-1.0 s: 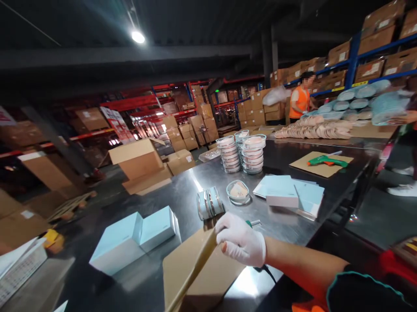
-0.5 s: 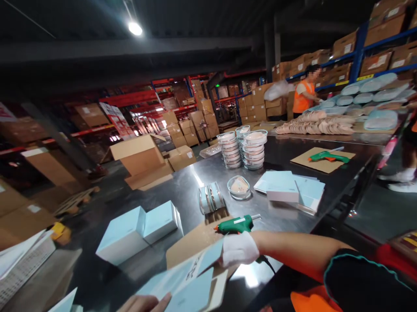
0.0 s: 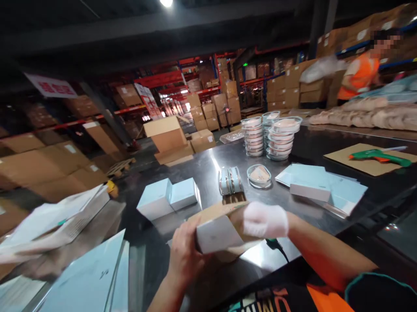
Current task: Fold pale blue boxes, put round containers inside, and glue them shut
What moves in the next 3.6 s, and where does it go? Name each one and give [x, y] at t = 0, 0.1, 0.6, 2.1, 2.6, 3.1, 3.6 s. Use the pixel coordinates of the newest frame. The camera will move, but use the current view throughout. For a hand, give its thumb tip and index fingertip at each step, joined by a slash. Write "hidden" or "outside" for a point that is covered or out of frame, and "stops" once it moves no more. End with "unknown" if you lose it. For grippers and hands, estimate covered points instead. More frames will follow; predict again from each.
pale blue box: [220, 229] [208, 218] [213, 222] [209, 227] [210, 232] [215, 235] [215, 243]
green hot glue gun: [274, 243] [274, 243] [274, 243] hidden [239, 194] [240, 222] [240, 222]
left hand: [212, 240]/[198, 217] [208, 233]/[178, 212] [216, 238]/[200, 224] [204, 226]/[189, 215] [201, 230]/[186, 220] [192, 231]/[188, 218] [201, 235]/[198, 220]
right hand: [252, 199]/[239, 187] [252, 195]/[240, 179] [220, 206]/[218, 201] unknown

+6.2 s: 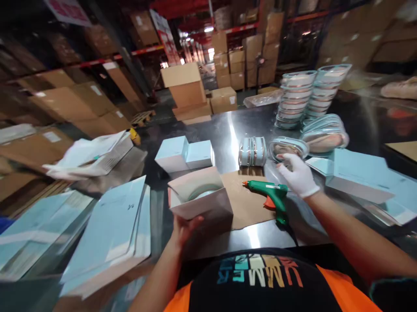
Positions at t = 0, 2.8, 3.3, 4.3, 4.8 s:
pale blue box: [202, 201] [224, 202] [216, 204] [195, 145] [195, 145]
pale blue box: hidden hidden [92, 225] [115, 209] [209, 179]
left hand: [201, 215]/[189, 201] [214, 204]/[209, 192] [214, 209]/[218, 199] [94, 206]/[83, 212] [198, 200]/[201, 197]
right hand: [274, 165]/[274, 155] [233, 184]/[230, 172] [237, 201]/[229, 192] [204, 159]/[212, 154] [225, 173]/[231, 157]

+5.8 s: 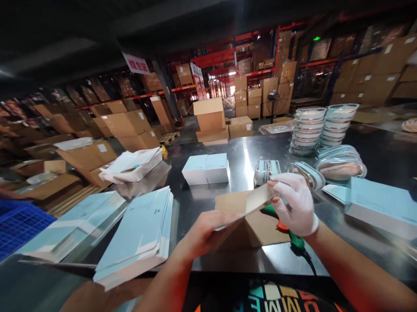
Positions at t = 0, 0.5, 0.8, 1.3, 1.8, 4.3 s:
pale blue box: [246, 212] [230, 221] [246, 238] [249, 199] [242, 209] [252, 215]
left hand: [228, 226]/[237, 225] [218, 227]/[233, 223] [260, 265]/[266, 230] [245, 219]/[211, 183] [237, 229]/[225, 208] [237, 208]/[231, 196]
right hand: [274, 194]/[268, 181] [273, 218]/[260, 223] unknown

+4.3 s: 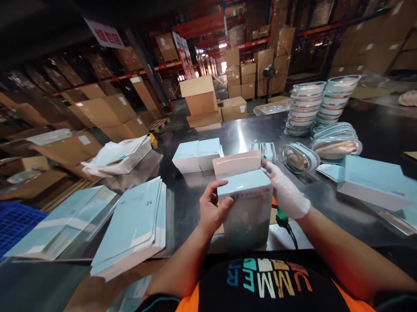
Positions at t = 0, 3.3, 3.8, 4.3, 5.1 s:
pale blue box: [245, 206] [233, 200] [236, 199] [237, 203] [234, 198]
green hot glue gun: [281, 213] [276, 191] [275, 206] [278, 181] [276, 191]
left hand: [230, 197]/[224, 184] [223, 199]/[216, 189] [234, 205]/[226, 192] [233, 206]/[224, 194] [225, 201]/[221, 192]

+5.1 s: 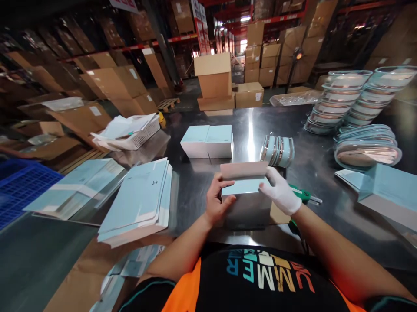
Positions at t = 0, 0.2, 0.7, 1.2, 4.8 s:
pale blue box: [245, 192] [246, 194] [245, 194] [253, 205] [207, 127]
pale blue box: hidden hidden hidden [168, 188] [268, 198]
left hand: [236, 195]/[231, 183] [236, 198]/[226, 183] [240, 209]/[239, 195] [244, 223]/[257, 206] [243, 217]/[238, 219]
right hand: [254, 184]/[253, 168] [259, 200]/[258, 182] [258, 204]/[254, 182] [249, 222]/[257, 179] [317, 186]/[302, 172]

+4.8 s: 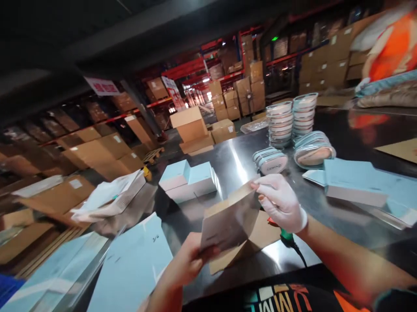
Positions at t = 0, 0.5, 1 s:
pale blue box: [229, 221] [230, 245] [223, 213]
left hand: [220, 247]/[221, 251] [222, 258]/[244, 249] [224, 228]/[191, 208]

